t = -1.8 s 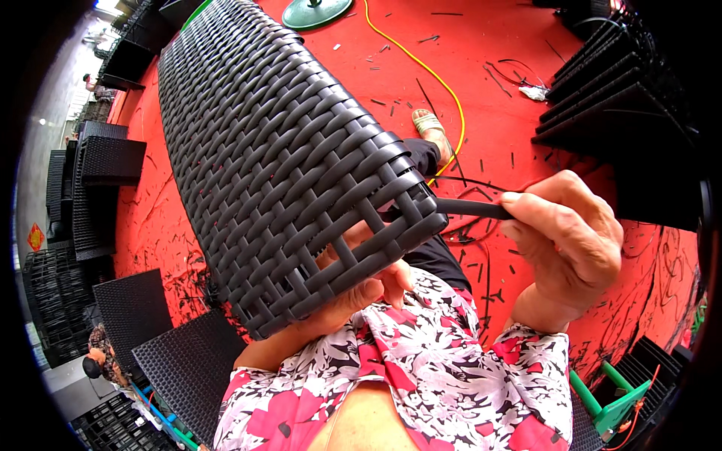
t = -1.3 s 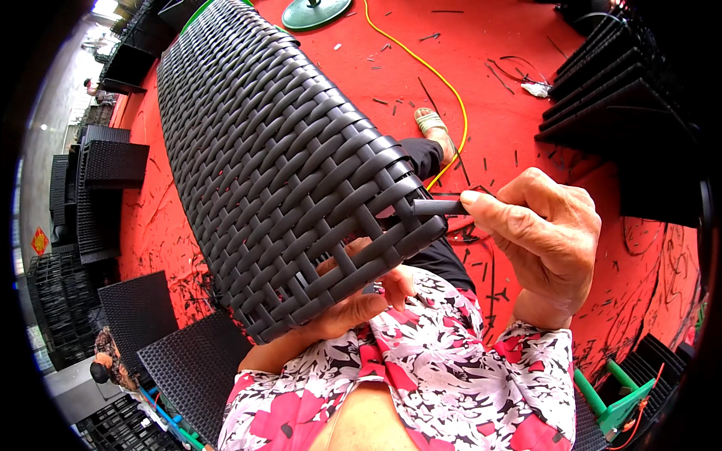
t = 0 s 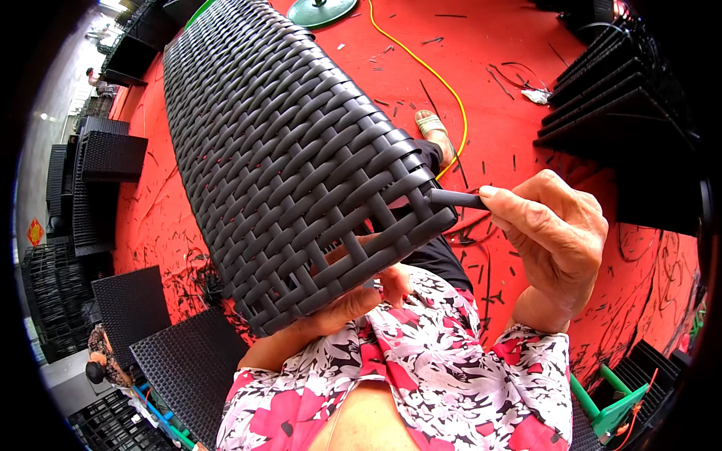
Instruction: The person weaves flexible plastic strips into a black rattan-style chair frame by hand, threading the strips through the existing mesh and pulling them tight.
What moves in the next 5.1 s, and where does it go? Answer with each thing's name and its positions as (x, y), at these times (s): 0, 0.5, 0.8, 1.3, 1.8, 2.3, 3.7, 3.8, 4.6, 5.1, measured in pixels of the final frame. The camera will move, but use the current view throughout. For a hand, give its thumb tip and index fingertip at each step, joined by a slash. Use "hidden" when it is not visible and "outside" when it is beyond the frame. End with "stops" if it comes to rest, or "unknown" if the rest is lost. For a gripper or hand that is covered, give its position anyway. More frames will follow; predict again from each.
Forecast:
black woven rattan chair frame: (288, 160) (286, 160) (284, 161) (287, 163) (288, 165) (292, 167) (297, 177) (298, 175) (343, 123) (329, 145)
black plastic weaving strip: (460, 200) (462, 190) (451, 189) (453, 189) (454, 187) (469, 190) (459, 177) (460, 173) (557, 171) (560, 187)
left hand: (373, 298)/(403, 237) (370, 297)/(401, 261) (376, 303)/(407, 243) (376, 301)/(407, 278) (370, 298)/(405, 277) (354, 307)/(377, 214) (379, 279)/(412, 233) (382, 275)/(415, 239) (401, 306)/(409, 290) (325, 270)/(325, 251)
right hand: (491, 223)/(492, 189) (496, 218)/(498, 176) (505, 225)/(497, 172) (505, 225)/(500, 177) (503, 215)/(500, 171) (510, 213)/(513, 176) (439, 228)/(449, 168) (442, 223)/(451, 164) (498, 158)/(509, 123) (501, 167)/(512, 132)

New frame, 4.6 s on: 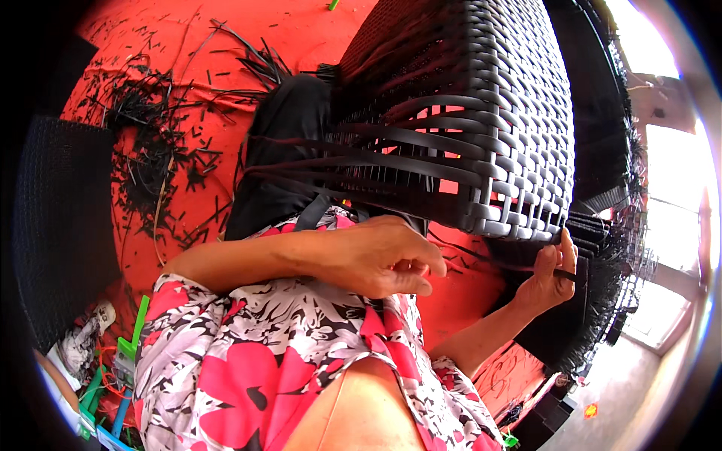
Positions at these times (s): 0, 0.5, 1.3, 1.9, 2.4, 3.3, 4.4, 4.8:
black woven rattan chair frame: (468, 107) (498, 129) (513, 129) (516, 119) (481, 103) (506, 103) (506, 98) (476, 58)
black plastic weaving strip: (567, 275) (565, 284) (555, 279) (565, 273) (574, 269) hidden (544, 251) (578, 259)
left hand: (429, 290)/(436, 278) (409, 211)/(419, 193) (383, 196)/(388, 181) (342, 183)/(351, 170) (336, 177)/(343, 161) (316, 187)/(331, 170) (235, 220)/(209, 158) (152, 208)/(140, 148)
right hand: (545, 241)/(562, 230) (545, 248)/(563, 237) (543, 242)/(559, 237) (546, 238)/(559, 235) (556, 237)/(562, 232) (521, 229)/(509, 195) (532, 265)/(548, 246) (570, 265)/(586, 250)

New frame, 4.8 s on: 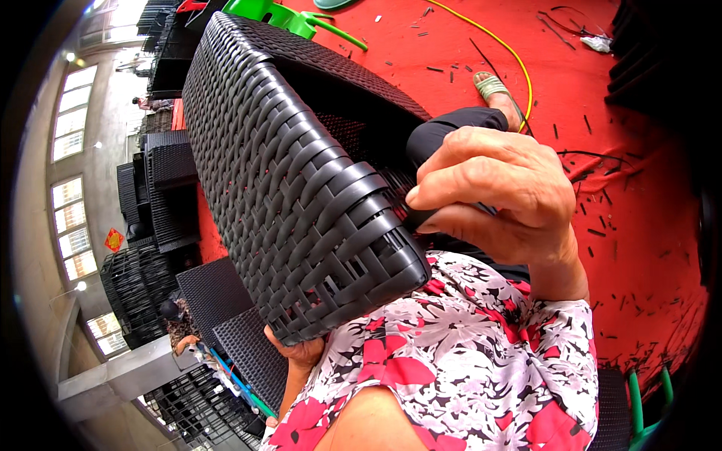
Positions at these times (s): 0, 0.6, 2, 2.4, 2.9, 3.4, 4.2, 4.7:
black woven rattan chair frame: (293, 175) (289, 167) (333, 172) (329, 168) (319, 162) (329, 157) (354, 174) (353, 179)
black plastic weaving strip: (417, 218) (414, 192) (444, 182) (441, 181) (443, 152) (441, 200) hidden hidden
left hand: (301, 317)/(285, 300) (304, 306)/(281, 296) (291, 291)/(280, 280) (363, 198)/(355, 115) (395, 154)/(420, 112) (358, 227)/(355, 214) (338, 239)/(337, 236) (397, 233)/(379, 222)
right hand: (419, 231)/(422, 195) (406, 225)/(380, 118) (445, 194)/(386, 140) (447, 184)/(378, 128) (436, 158)/(367, 109) (451, 211)/(443, 201) (405, 244)/(380, 231) (392, 256)/(378, 230)

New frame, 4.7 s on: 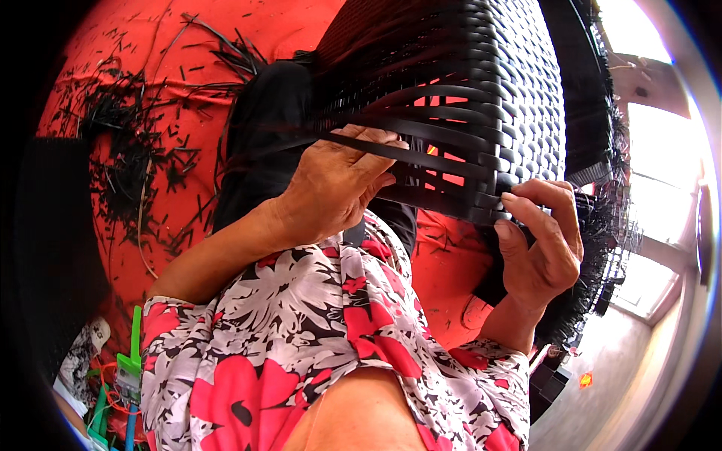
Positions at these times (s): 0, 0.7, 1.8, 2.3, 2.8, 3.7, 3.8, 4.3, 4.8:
black woven rattan chair frame: (463, 101) (477, 104) (527, 102) (522, 100) (538, 78) (499, 5) outside outside outside
left hand: (385, 177)/(400, 152) (411, 178)/(416, 172) (437, 179)/(413, 139) (603, 229)/(574, 95) (546, 178)/(573, 175) outside unknown
right hand: (489, 225)/(511, 194) (487, 220)/(508, 183) (543, 214)/(549, 203) (544, 214)/(540, 201) (547, 223)/(535, 208) (594, 71)/(624, 65) (606, 47)/(628, 41) unknown

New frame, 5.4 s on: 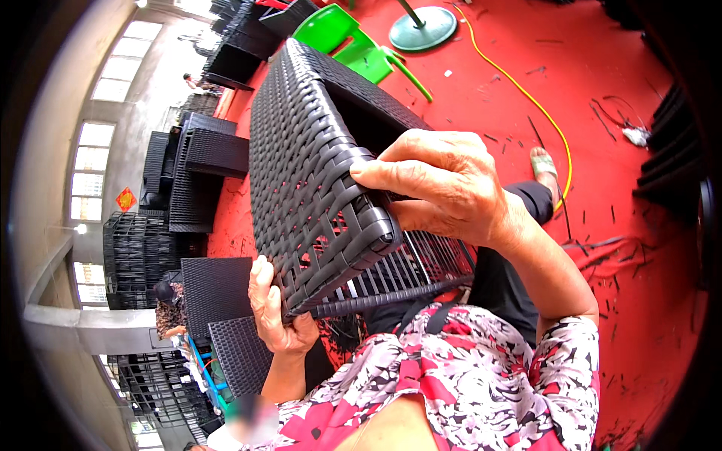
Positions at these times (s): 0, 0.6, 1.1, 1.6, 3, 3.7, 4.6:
black woven rattan chair frame: (333, 180) (364, 195) (344, 200) (351, 191) (401, 199) (389, 203) (407, 220)
black plastic weaving strip: hidden hidden hidden hidden (509, 243) (496, 244) (530, 225)
left hand: (306, 309)/(270, 284) (334, 329)/(310, 309) (323, 337)/(297, 318) (336, 330)/(309, 312) (450, 262)/(442, 265) (479, 236)/(487, 224) (572, 218)/(555, 231)
right hand: (380, 215)/(362, 172) (437, 284)/(440, 263) (429, 309)/(413, 308) (457, 291)/(444, 299) (508, 255)/(506, 233) (499, 250)/(510, 239) (513, 227)/(526, 231)

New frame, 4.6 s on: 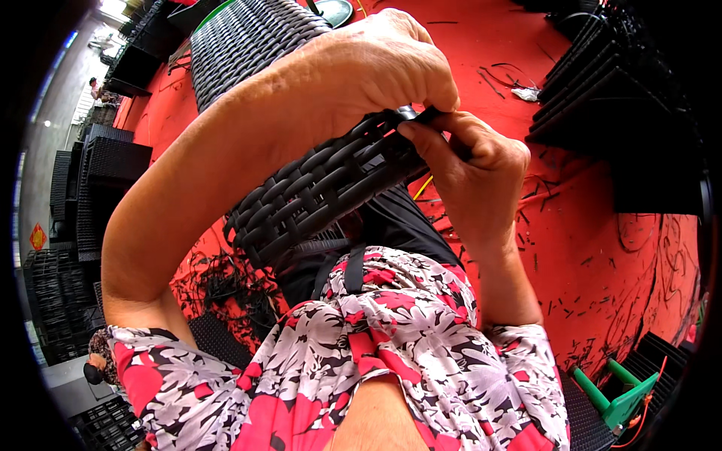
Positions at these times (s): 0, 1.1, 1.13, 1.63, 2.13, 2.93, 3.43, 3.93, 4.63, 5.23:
black plastic weaving strip: (426, 115) (489, 123) (490, 114) (568, 110) (500, 113) (568, 107) (504, 61) (479, 107) (468, 114) hidden
left hand: (469, 89)/(455, 112) (454, 150)/(436, 152) (454, 144)/(436, 147) (538, 132)/(495, 134) (579, 65)/(522, 75) (505, 133)/(488, 141) (537, 42)/(525, 55) (416, 74)/(415, 74) (338, 222)/(324, 205) (350, 218)/(339, 197)
right hand: (409, 124)/(425, 131) (582, 88)/(538, 95) (575, 87)/(526, 86) (676, 125)/(641, 82) (620, 91)/(578, 67) unknown

